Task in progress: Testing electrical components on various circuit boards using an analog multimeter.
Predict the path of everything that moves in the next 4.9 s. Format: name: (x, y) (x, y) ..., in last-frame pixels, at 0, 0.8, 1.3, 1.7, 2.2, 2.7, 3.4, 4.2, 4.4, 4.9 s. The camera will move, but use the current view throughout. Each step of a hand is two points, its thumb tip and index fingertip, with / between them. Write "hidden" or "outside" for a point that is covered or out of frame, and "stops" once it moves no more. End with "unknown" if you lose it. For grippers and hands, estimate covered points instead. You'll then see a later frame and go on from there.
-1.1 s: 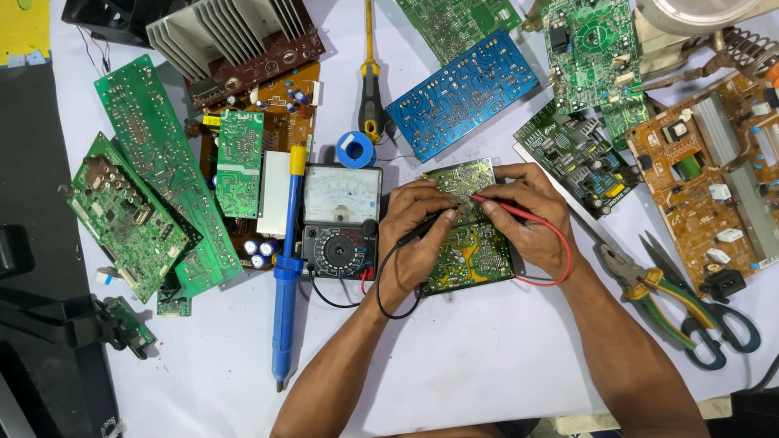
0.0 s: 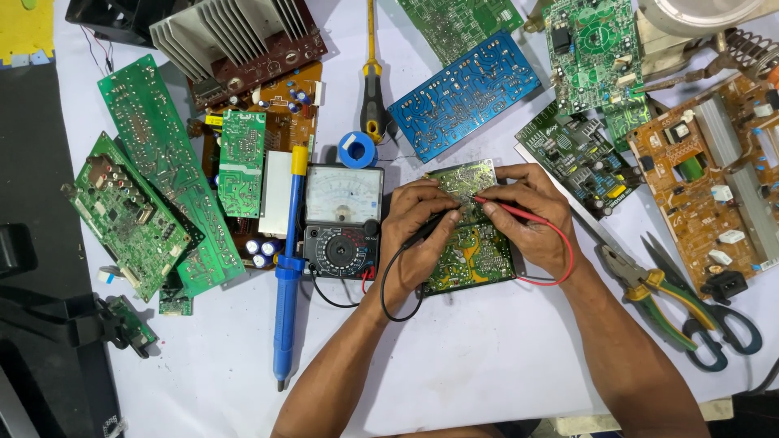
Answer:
green and yellow circuit board: (469, 231) (470, 230) (465, 237) (468, 247) stops

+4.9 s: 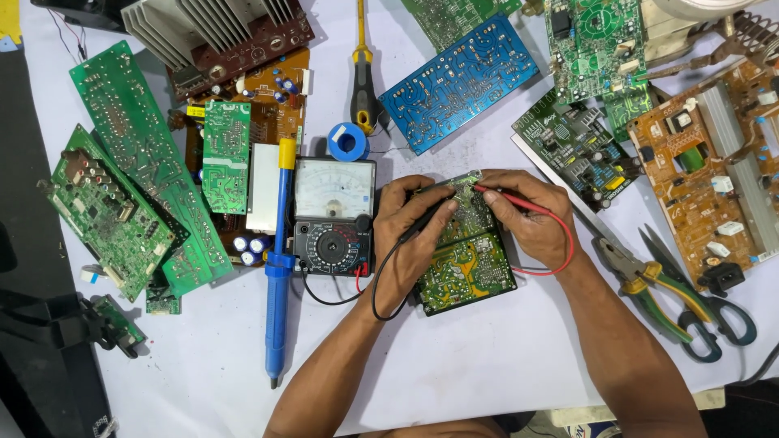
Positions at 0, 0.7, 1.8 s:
black multimeter probe: (421, 221) (423, 224) (472, 256)
left hand: (449, 202)/(450, 187) (453, 205)/(454, 192) outside

